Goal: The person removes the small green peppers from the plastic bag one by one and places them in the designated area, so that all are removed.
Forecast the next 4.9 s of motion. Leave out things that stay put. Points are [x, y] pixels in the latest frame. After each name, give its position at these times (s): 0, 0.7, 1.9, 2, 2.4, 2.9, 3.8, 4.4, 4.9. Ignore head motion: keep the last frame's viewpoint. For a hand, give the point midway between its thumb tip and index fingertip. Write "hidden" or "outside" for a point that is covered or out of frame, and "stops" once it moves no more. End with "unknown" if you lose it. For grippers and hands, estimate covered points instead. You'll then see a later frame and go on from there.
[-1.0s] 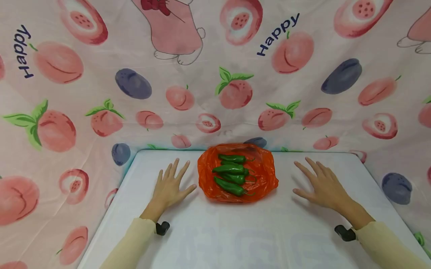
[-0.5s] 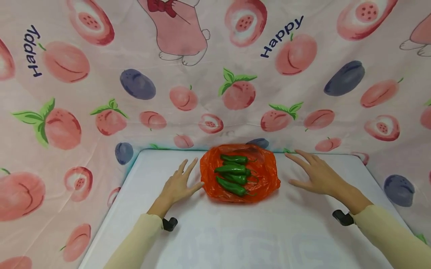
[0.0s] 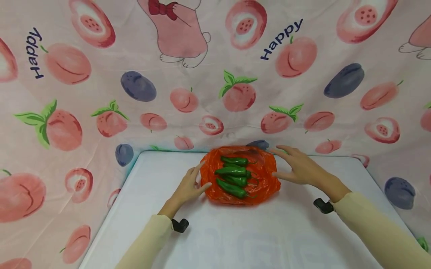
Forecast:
small green pepper: [232, 171] [232, 171] [229, 170] [228, 170] [229, 170] [229, 169] [235, 161] [242, 160] [256, 155]
right hand: [271, 163] [241, 162] [226, 169] [226, 169] [226, 172] [226, 172] [232, 163] [239, 161] [253, 154]

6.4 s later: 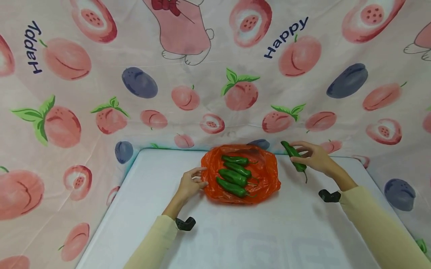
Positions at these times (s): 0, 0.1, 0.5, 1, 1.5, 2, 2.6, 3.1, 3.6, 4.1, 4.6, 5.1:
small green pepper: [294, 156] [294, 158] [293, 162] [293, 166] [293, 169] stops
right hand: [291, 152] [290, 153] [290, 157] [289, 161] [288, 163] [289, 166] [289, 165] [288, 165] [292, 165] [293, 165] [293, 164] [290, 162]

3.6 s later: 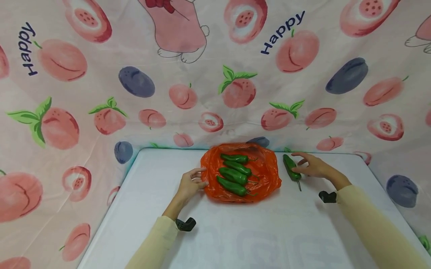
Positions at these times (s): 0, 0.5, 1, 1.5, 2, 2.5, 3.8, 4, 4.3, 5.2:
right hand: [292, 162] [293, 162] [293, 162] [290, 159] [283, 157] [273, 156] [237, 171] [234, 174] [232, 178] [229, 189]

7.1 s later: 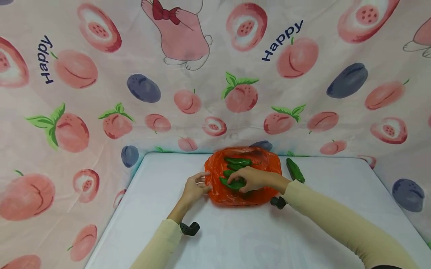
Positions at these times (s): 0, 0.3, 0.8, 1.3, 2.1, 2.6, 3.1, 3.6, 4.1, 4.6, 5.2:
small green pepper: [236, 185] [235, 180] [236, 173] [242, 166] [267, 162] [284, 161] [295, 163] [304, 166] [308, 170] stops
right hand: [235, 188] [235, 183] [236, 175] [244, 169] [267, 164] [283, 163] [295, 164] [303, 165] [307, 169] stops

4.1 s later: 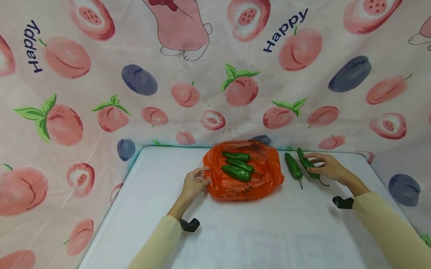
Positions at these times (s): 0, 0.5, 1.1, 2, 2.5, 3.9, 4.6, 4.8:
right hand: [305, 164] [303, 165] [302, 164] [302, 165] [305, 163] [308, 150] [297, 141] [292, 141]

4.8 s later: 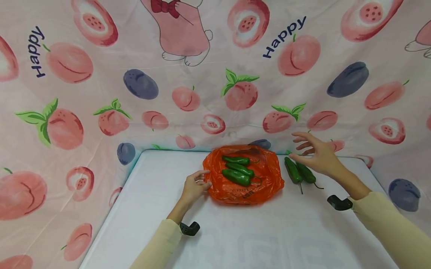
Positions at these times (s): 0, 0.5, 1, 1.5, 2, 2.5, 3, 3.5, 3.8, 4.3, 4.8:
right hand: [291, 145] [278, 147] [259, 153] [246, 159] [238, 166] [235, 172] [233, 178] [232, 182] stops

